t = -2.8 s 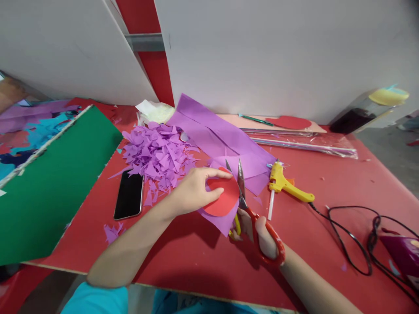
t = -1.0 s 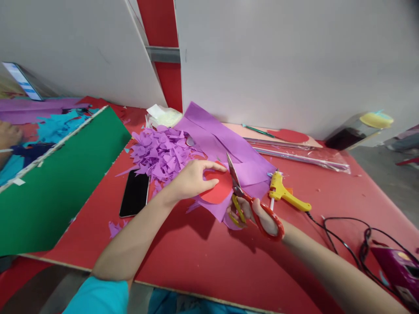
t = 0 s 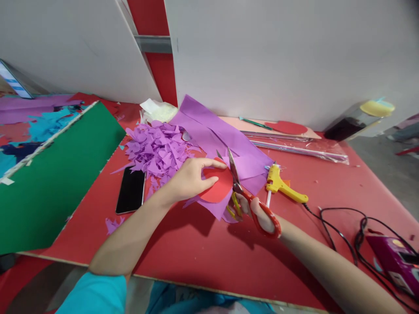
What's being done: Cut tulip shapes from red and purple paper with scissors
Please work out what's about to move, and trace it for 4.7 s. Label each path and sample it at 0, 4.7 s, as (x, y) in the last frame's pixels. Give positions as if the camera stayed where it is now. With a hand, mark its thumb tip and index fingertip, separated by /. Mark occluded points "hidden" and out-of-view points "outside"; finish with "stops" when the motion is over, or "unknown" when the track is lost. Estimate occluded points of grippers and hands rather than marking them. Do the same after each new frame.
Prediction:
red tulip template stacked on purple paper: (216, 187) (216, 196)
left hand: (214, 178)/(226, 168) (216, 188)/(232, 178)

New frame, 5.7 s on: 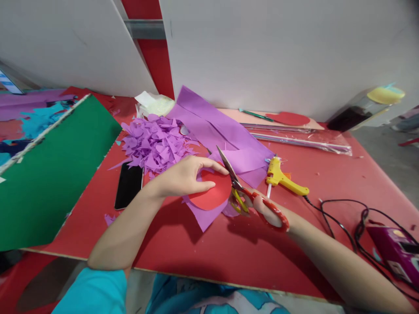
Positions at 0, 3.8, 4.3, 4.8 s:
scissors with red and yellow handles: (242, 189) (245, 176) (254, 173) (264, 163)
red tulip template stacked on purple paper: (210, 191) (213, 177) (220, 181) (224, 178)
left hand: (212, 184)/(228, 174) (211, 170)/(221, 157) (216, 174)/(227, 161) (222, 172)/(230, 157)
right hand: (256, 196)/(242, 211) (265, 167)/(235, 193) (235, 183)/(233, 182) (233, 176)/(242, 168)

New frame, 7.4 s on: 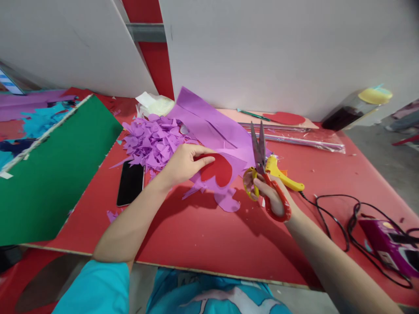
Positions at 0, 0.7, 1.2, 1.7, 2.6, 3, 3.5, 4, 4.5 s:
scissors with red and yellow handles: (262, 173) (250, 187) stops
red tulip template stacked on purple paper: (217, 171) (213, 162) (215, 164) (213, 160) (220, 162) stops
left hand: (215, 159)/(220, 156) (210, 149)/(211, 147) (212, 151)/(215, 151) (208, 147)/(211, 145) (212, 150)/(219, 145) stops
right hand: (252, 178)/(248, 183) (253, 198)/(235, 191) unknown

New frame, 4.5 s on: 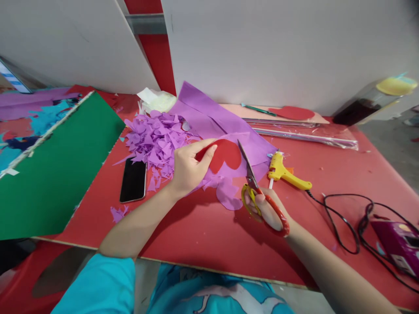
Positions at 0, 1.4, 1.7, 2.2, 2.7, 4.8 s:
red tulip template stacked on purple paper: (224, 157) (225, 167) (227, 168) stops
left hand: (215, 147)/(220, 140) (220, 154)/(227, 148) (221, 155)/(228, 149) (222, 155)/(230, 149) (222, 155)/(229, 149) (223, 158)/(230, 153)
right hand: (258, 195)/(252, 207) (266, 199)/(235, 196) (264, 199)/(244, 205) (267, 198)/(250, 208) (269, 199)/(243, 204) (262, 199)/(239, 202)

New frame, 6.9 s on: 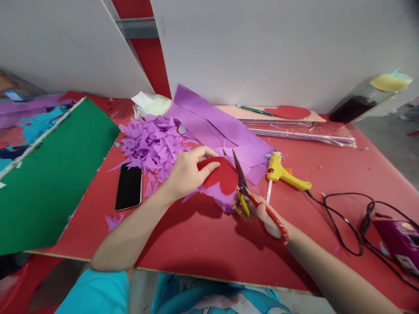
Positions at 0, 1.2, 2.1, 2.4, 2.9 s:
right hand: (260, 206)/(238, 212) (253, 207)/(238, 211) (252, 205)/(242, 212) unknown

